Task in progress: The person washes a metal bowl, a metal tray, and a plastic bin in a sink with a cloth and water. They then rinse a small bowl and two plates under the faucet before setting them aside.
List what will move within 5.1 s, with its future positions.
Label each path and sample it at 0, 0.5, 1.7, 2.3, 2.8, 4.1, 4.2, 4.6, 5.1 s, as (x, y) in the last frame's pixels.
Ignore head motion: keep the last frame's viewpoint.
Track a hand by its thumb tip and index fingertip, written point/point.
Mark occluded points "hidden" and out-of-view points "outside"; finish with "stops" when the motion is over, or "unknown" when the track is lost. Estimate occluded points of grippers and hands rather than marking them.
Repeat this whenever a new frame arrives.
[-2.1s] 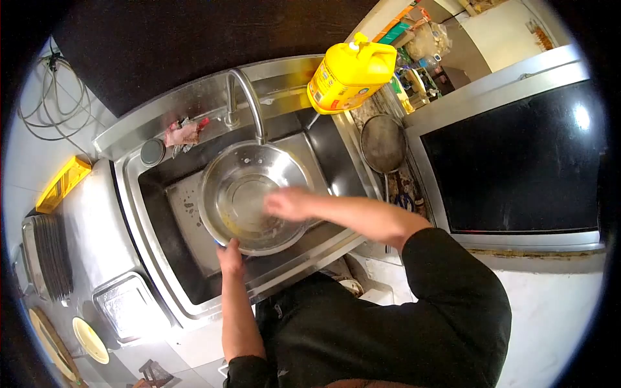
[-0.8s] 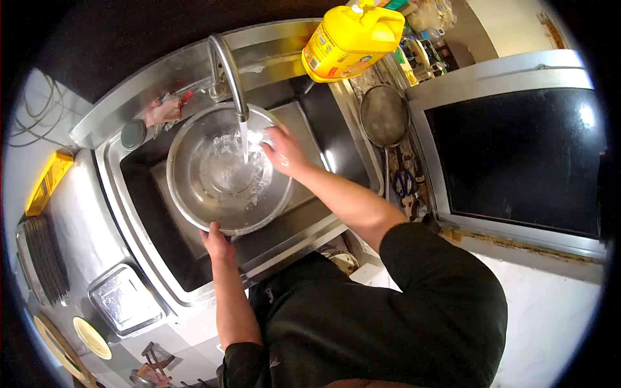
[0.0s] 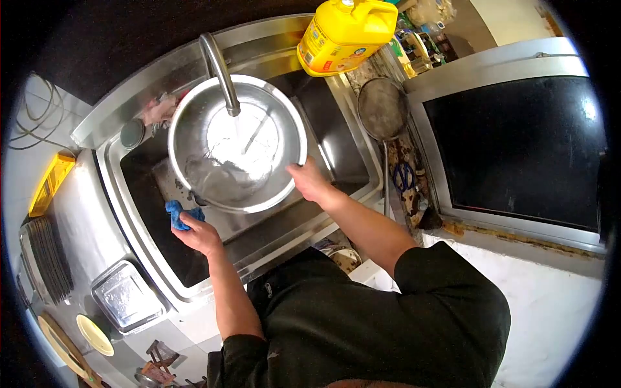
large round metal bowl: (238, 144) (240, 156) (246, 162) (262, 154) (247, 166) (238, 160) (242, 158) (255, 166) (242, 166)
blue cloth: (181, 215) (251, 183) (227, 161) (227, 161) (223, 171) (251, 157) (251, 157) (248, 142) (249, 200)
left hand: (185, 210)/(177, 215) (253, 198)/(241, 184) (186, 204)/(180, 199) (210, 187)/(219, 194) (215, 181)/(218, 162) (215, 208)/(214, 201) (221, 205)/(219, 199) (229, 206)/(230, 208) (219, 207)/(220, 206)
right hand: (286, 167)/(285, 157) (286, 180)/(286, 165) (288, 177)/(285, 175) (305, 168)/(301, 162) (288, 176)/(286, 176) (285, 148)/(286, 140) (282, 143)/(285, 127) (251, 137)/(251, 128) (262, 190)/(250, 185)

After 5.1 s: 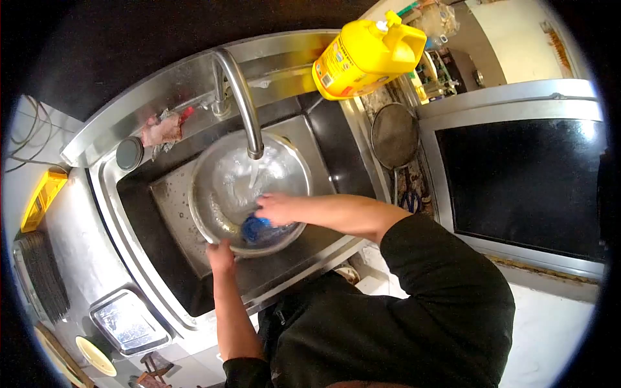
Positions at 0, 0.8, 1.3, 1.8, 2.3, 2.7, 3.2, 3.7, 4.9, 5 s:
large round metal bowl: (250, 194) (252, 198) (258, 199) (231, 199) (226, 202) (220, 209) (213, 204) (215, 203) (222, 227) (219, 223)
blue cloth: (256, 228) (259, 180) (240, 178) (232, 238) (223, 178) (209, 222) (209, 222) (229, 228) (260, 221) (262, 228)
left hand: (227, 237)/(227, 235) (232, 247)/(231, 242) (237, 249)/(238, 245) (218, 252)/(217, 248) (221, 258)/(219, 253) (210, 265)/(207, 256) (185, 250)/(168, 246) (254, 219)/(241, 208) (259, 219)/(258, 203) (260, 230)/(261, 215)
right hand: (270, 218)/(258, 212) (231, 75)/(226, 82) (263, 177)/(251, 162) (256, 240)/(243, 233) (228, 175)/(226, 167) (253, 208)/(240, 186) (266, 224)/(258, 215) (267, 230)/(261, 220) (272, 236)/(268, 236) (271, 229)/(267, 229)

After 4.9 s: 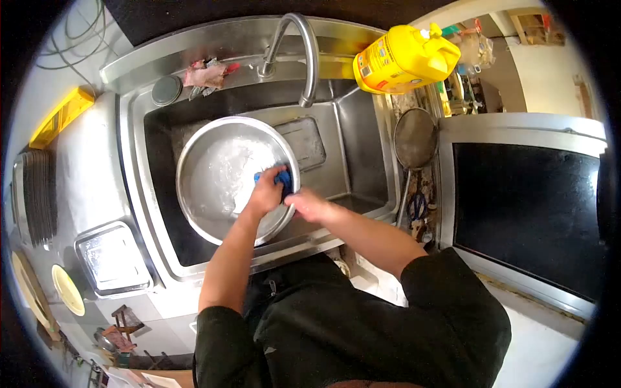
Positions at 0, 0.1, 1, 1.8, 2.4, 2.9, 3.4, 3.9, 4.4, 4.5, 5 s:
large round metal bowl: (238, 181) (235, 177) (262, 180) (215, 206) (266, 187) (272, 179) (256, 166) (264, 155) (278, 162) (274, 163) (232, 153)
blue cloth: (278, 180) (278, 187) (290, 204) (158, 200) (209, 172) (200, 166) (164, 164) (227, 202) (226, 210) (224, 209) (193, 197)
left hand: (276, 181)/(278, 166) (275, 192)/(278, 178) (302, 222)/(296, 203) (171, 199)/(165, 181) (249, 169)/(237, 161) (202, 157)/(197, 154) (192, 155)/(183, 150) (260, 203)/(246, 200) (214, 190)/(222, 190) (217, 187)/(226, 185) (183, 179)/(191, 171)
right hand: (284, 201)/(280, 200) (284, 195)/(280, 194) (301, 170)/(307, 171) (222, 169)/(244, 158) (282, 158)/(289, 174) (319, 166)/(316, 185) (304, 155)/(301, 176) (328, 143)/(316, 160) (343, 160)/(326, 160) (336, 161)/(323, 164) (359, 230)/(355, 219)

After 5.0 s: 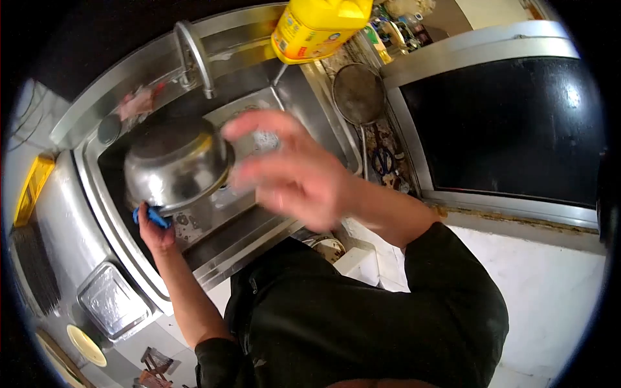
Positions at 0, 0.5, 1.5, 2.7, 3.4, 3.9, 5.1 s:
large round metal bowl: (179, 165) (181, 182) (215, 151) (208, 146) (223, 164) (185, 170) (208, 145)
blue cloth: (152, 216) (155, 231) (186, 198) (197, 225) (206, 222) (213, 234) (177, 263)
metal faucet handle: (193, 77) (194, 68) (197, 50) (191, 71) stops
left hand: (143, 204)/(148, 195) (145, 217)/(152, 209) (177, 185)/(186, 176) (177, 213)/(191, 213) (181, 207)/(200, 208) (196, 218)/(201, 219) (153, 252)/(170, 250)
right hand: (261, 192)/(239, 180) (321, 321)/(255, 325) (193, 47)/(197, 47) (254, 115)/(244, 120) (244, 200)/(248, 189) (234, 175)/(230, 151) (257, 143)/(255, 135)

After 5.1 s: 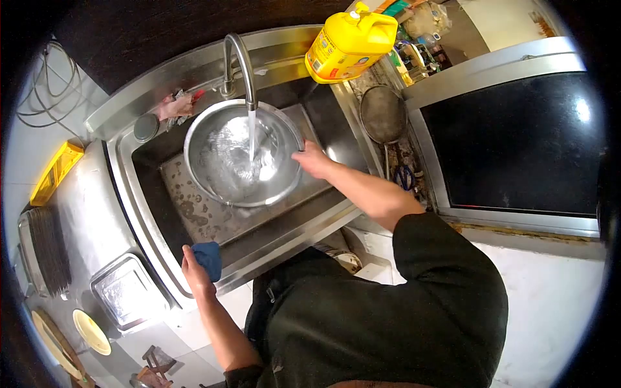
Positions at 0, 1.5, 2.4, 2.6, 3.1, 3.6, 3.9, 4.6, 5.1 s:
large round metal bowl: (244, 153) (248, 165) (231, 186) (233, 185) (235, 186) (213, 151) (221, 176) (219, 172) (204, 174)
blue cloth: (206, 260) (280, 227) (274, 229) (274, 229) (254, 240) (208, 268) (192, 257) (206, 249) (214, 258)
metal faucet handle: (233, 82) (233, 82) (225, 70) (230, 79) stops
left hand: (183, 247)/(199, 247) (255, 212)/(274, 207) (256, 218)/(267, 212) (254, 218)/(266, 212) (217, 234)/(241, 220) (177, 271)/(192, 259) (166, 259)/(175, 248) (184, 248)/(190, 240) (192, 256)/(198, 249)
right hand: (290, 155)/(288, 147) (275, 135)/(279, 137) (235, 46)/(230, 57) (246, 55)/(241, 64) (238, 194)/(245, 169) (251, 121)/(260, 140) (283, 161)/(280, 182) (301, 156)/(305, 154) (225, 151)/(253, 152)

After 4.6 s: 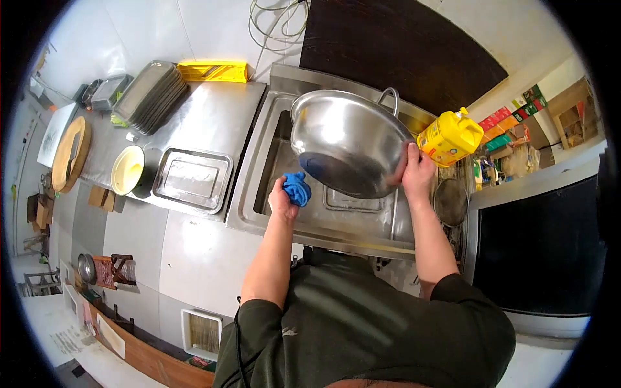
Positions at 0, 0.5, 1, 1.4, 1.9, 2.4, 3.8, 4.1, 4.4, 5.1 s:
large round metal bowl: (351, 145) (338, 144) (228, 125) (225, 110) stops
blue cloth: (296, 189) (294, 201) (298, 206) (294, 206) (282, 219) (286, 240) (337, 195) (332, 194) (331, 192) (370, 162)
rectangular metal tray: (192, 179) (192, 179) (192, 179) (192, 179) (195, 186) (270, 182) (342, 160) (336, 159) (343, 158) (343, 167)
left hand: (284, 176)/(291, 176) (281, 187)/(288, 187) (285, 192)/(294, 192) (282, 193)/(290, 192) (269, 207)/(278, 206) (266, 211)/(283, 206) (326, 176)/(328, 179) (321, 174)/(324, 182) (322, 171)/(327, 177) (380, 174)/(377, 160)
right hand: (408, 144)/(405, 156) (377, 123)/(381, 141) (240, 118)/(248, 114) (238, 156)/(237, 148) (227, 172)/(232, 172) (320, 165)/(325, 170) (374, 112)/(374, 114) (376, 113)/(376, 120) (377, 158)/(371, 160) (377, 171)/(367, 176)

